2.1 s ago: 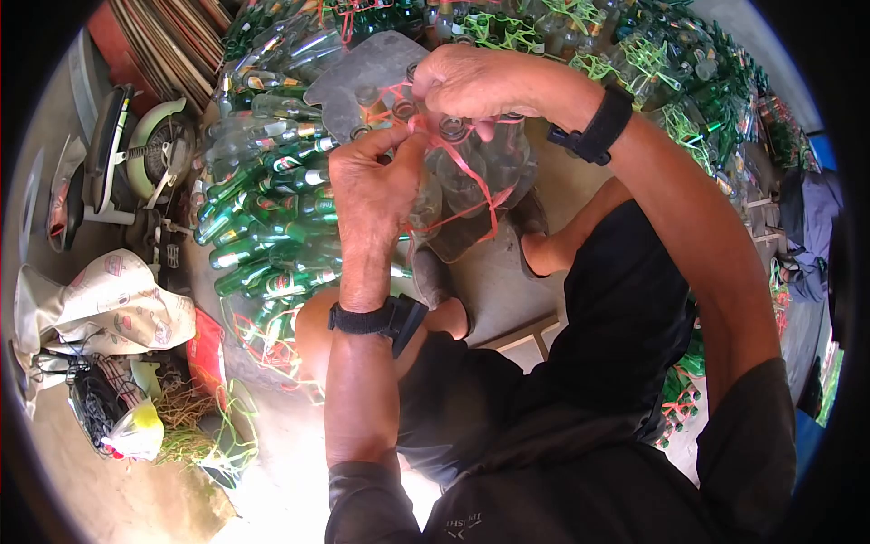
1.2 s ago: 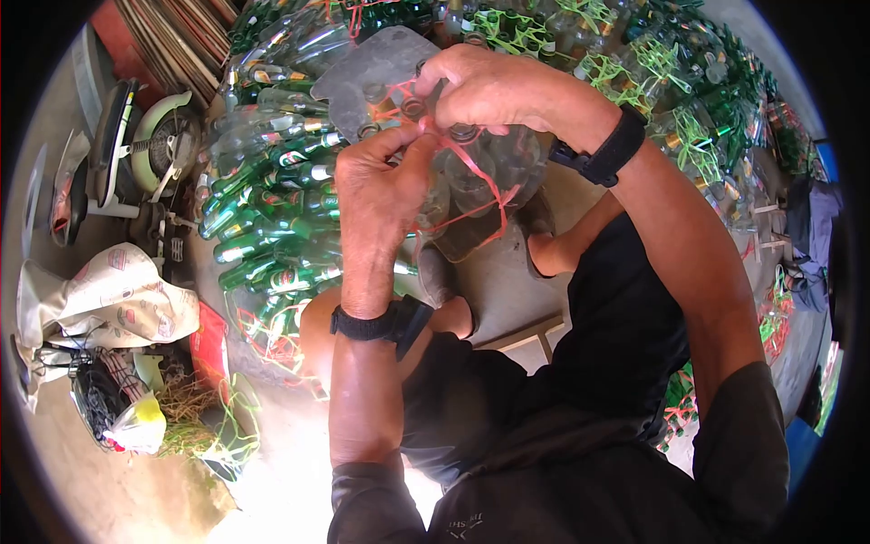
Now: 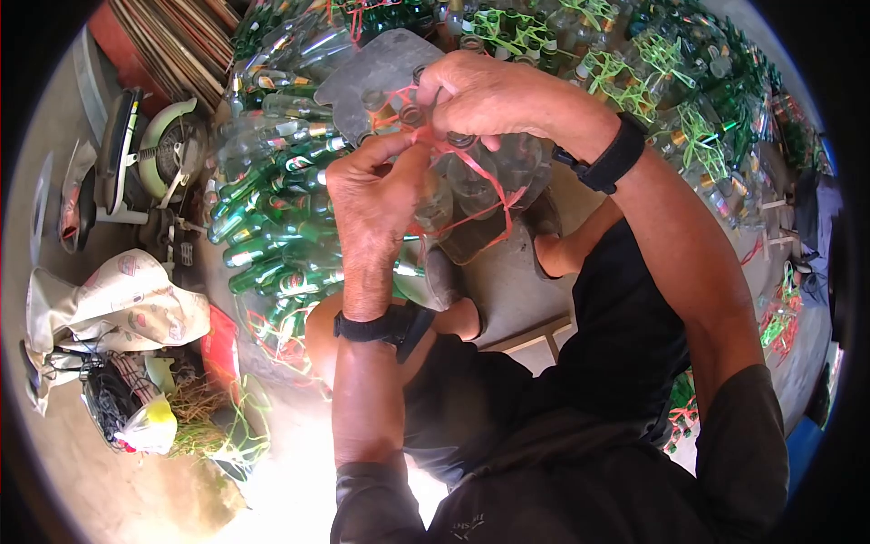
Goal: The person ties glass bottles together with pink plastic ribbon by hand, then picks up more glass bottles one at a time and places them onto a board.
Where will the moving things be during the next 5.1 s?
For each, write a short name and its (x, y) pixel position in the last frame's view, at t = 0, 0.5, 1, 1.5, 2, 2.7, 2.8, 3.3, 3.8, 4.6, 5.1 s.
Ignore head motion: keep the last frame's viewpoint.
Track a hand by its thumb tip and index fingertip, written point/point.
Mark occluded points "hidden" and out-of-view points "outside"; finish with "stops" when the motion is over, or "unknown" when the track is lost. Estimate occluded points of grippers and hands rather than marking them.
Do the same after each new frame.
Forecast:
left hand: (423, 143)/(423, 134) (423, 144)/(422, 134) (418, 146)/(420, 134) (418, 148)/(421, 133) (417, 146)/(421, 138) (412, 146)/(417, 139) (412, 145)/(416, 136) (409, 148)/(417, 140) (415, 147)/(419, 139) (416, 152)/(418, 144) (408, 160)/(414, 150)
right hand: (450, 124)/(437, 112) (454, 124)/(454, 125) (449, 119)/(445, 123) (455, 134)/(445, 132) (437, 134)/(431, 134) (438, 135)/(438, 132) (438, 136)/(437, 132) (437, 137)/(437, 128) (446, 125)/(450, 122) (443, 134)/(446, 148) (434, 121)/(460, 140)

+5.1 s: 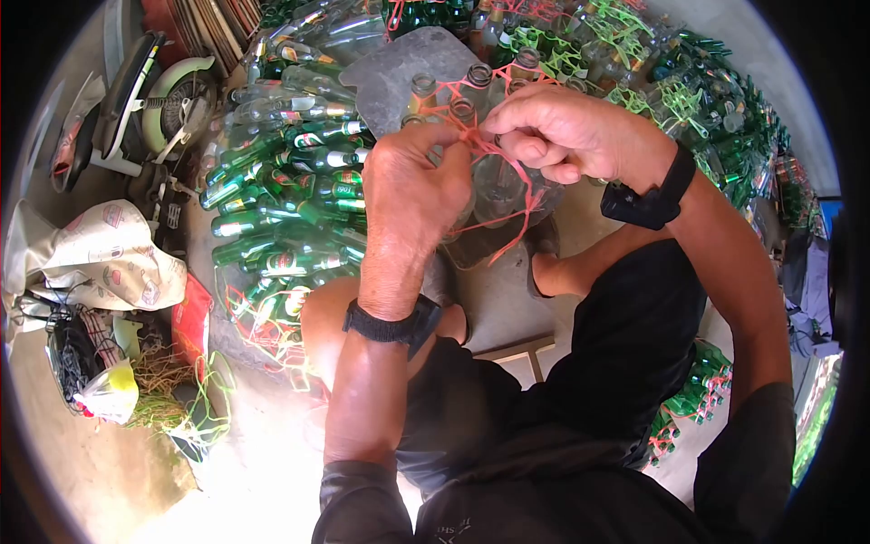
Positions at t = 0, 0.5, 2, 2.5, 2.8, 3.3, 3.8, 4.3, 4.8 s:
right hand: (490, 119)/(515, 142) (485, 118)/(525, 137) (497, 135)/(489, 132) (486, 136)/(488, 136) (487, 139)/(497, 140) (483, 138)/(490, 135) (492, 138)/(498, 139) (490, 139)/(489, 132) (481, 138)/(498, 141)

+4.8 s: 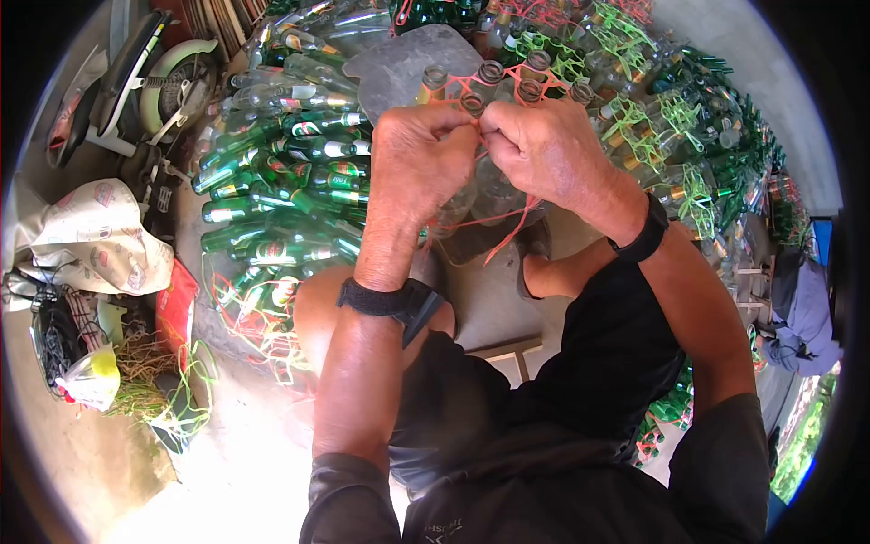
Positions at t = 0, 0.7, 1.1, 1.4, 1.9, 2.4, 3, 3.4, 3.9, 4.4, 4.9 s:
pink plastic ribbon: (480, 129) (490, 131) (494, 139) (497, 142) (503, 148) stops
left hand: (466, 129)/(474, 125) (473, 128)/(474, 121) (475, 127)/(477, 118) (476, 126)/(481, 120) (479, 128)/(483, 125) (486, 130)/(484, 118) (484, 133)/(483, 126) (483, 133)/(485, 125) (488, 144)/(488, 131) (487, 175)/(476, 177) (488, 182)/(487, 192)
right hand: (489, 132)/(506, 136) (504, 141)/(508, 141) (516, 149)/(510, 150) (517, 154)/(511, 155) (515, 168)/(513, 172) (498, 181)/(519, 171) (506, 198)/(523, 206) (508, 217)/(533, 226) (491, 213)/(508, 221) (480, 210)/(485, 218) (519, 198)/(543, 185)

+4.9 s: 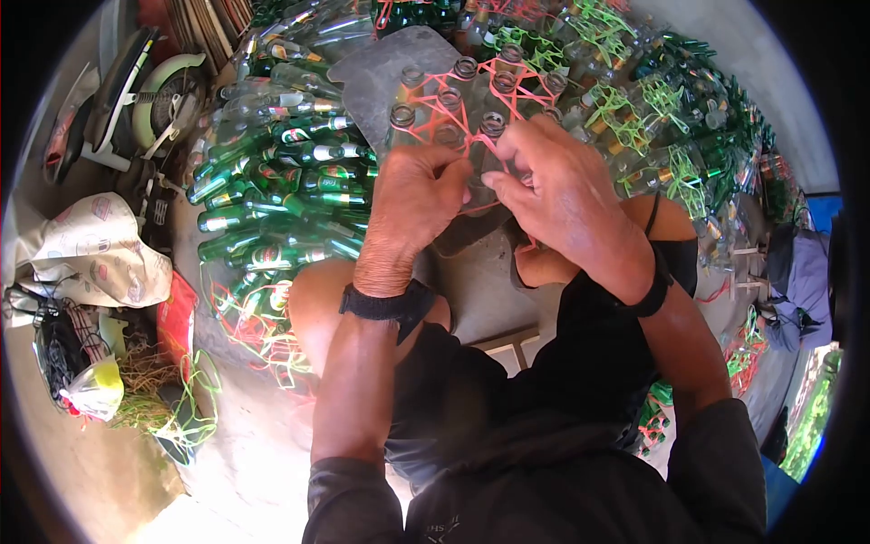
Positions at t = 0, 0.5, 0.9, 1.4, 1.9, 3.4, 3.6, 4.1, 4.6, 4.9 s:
pink plastic ribbon: (476, 140) (475, 140) (472, 139) (470, 137) (470, 138) (475, 119) (473, 120) (467, 132) (458, 136) (460, 135)
left hand: (465, 168)/(465, 178) (464, 162)/(462, 174) (463, 162)/(461, 181) (462, 169)/(460, 184) (464, 173)/(462, 190) (391, 105)/(406, 137) (387, 97)/(403, 127) (384, 99)/(401, 128) (389, 94)/(405, 122) (396, 89)/(411, 116)
right hand: (494, 179)/(516, 165) (498, 164)/(514, 156) (486, 116)/(496, 118) (476, 116)/(484, 115) (474, 111)/(483, 110) (531, 98)/(511, 81) (525, 132)/(488, 80) (497, 141)/(439, 94) (476, 149)/(454, 103) (472, 140)/(447, 101)

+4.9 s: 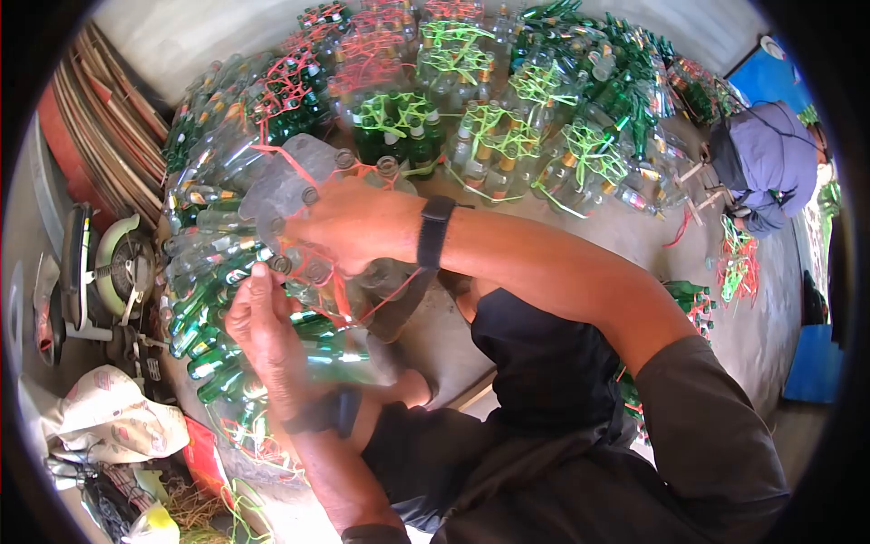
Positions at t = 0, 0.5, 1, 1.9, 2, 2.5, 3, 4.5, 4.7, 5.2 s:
bundle of clear glass bottles: (349, 245) (337, 242) (340, 254) (348, 267) (354, 264) (423, 229) (537, 213) (640, 261) (646, 251) (639, 240)
pink plastic ribbon: (330, 258) (318, 255) (306, 265) (334, 259) (343, 251) (419, 189) (539, 173) (654, 237) (661, 227) (655, 217)
left hand: (255, 264)/(277, 275) (251, 255)/(275, 268) (250, 254)/(273, 263) (240, 255)/(265, 263) (243, 252)/(268, 260) (262, 235)/(285, 243) (273, 234)/(291, 241) (289, 222)/(307, 236) (289, 225)/(306, 241) (290, 227)/(306, 244)
right hand: (342, 257)/(308, 236) (341, 262)/(298, 230) (342, 254)/(307, 228) (377, 253)/(339, 223) (386, 247)/(349, 220) (453, 199)/(420, 166) (548, 193)/(534, 156) (651, 254)/(658, 238) (657, 243)/(663, 231) (650, 230)/(661, 220)

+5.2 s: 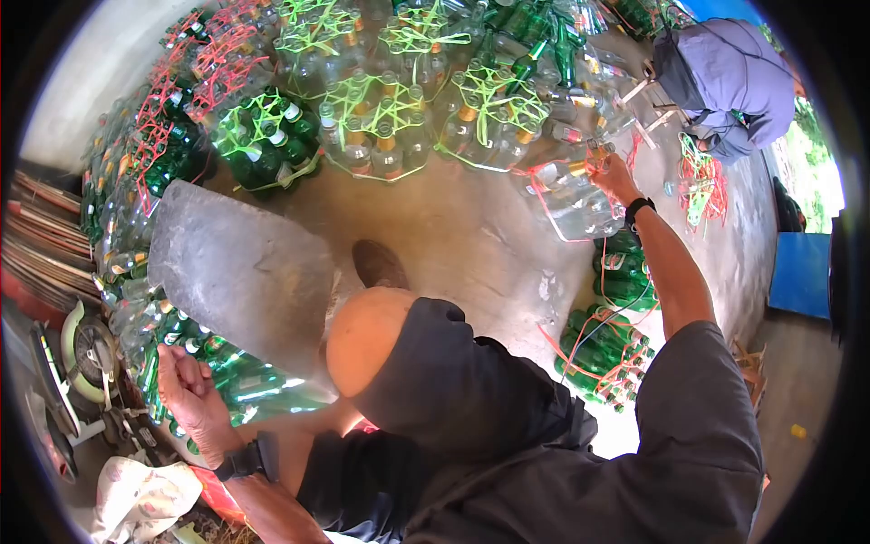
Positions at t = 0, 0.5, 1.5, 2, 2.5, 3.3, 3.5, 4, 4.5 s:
bundle of clear glass bottles: (575, 193) (568, 196) (573, 201) (586, 213) (586, 213) (586, 213) (586, 213) (586, 213) hidden
pink plastic ribbon: (593, 163) (586, 169) (598, 191) (602, 199) (602, 199) (602, 199) (602, 199) (602, 199) hidden
left hand: (155, 348)/(176, 355) (163, 336)/(185, 342) (167, 329)/(188, 336) (164, 347)/(183, 353) (133, 464)/(153, 466) (196, 473)/(217, 481) (201, 472)/(220, 478) (237, 496)/(246, 494) (330, 470)/(334, 471)
right hand: (589, 176)/(602, 160) (574, 186)/(596, 171) (605, 198)/(611, 176) (547, 272)/(550, 259) (482, 299)/(508, 300) (353, 442)/(383, 437) (348, 443)/(379, 437) (363, 394)/(386, 399) (380, 350)/(406, 359)

